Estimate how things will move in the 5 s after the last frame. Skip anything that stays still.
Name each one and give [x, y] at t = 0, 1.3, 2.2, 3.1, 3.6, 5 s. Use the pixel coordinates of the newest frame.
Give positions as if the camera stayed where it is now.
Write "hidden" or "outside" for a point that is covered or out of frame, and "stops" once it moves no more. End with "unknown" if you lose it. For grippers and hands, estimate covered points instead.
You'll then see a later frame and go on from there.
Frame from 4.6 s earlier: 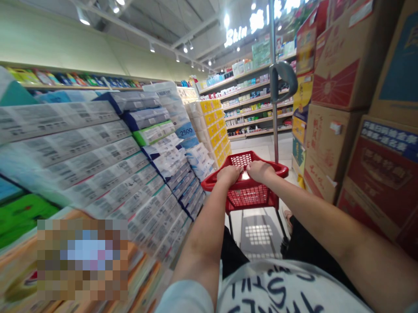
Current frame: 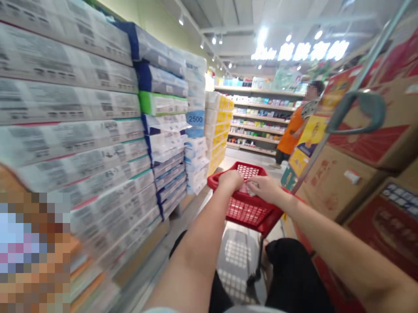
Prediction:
red shopping cart: [245, 198] [252, 201] [250, 200] [251, 201] stops

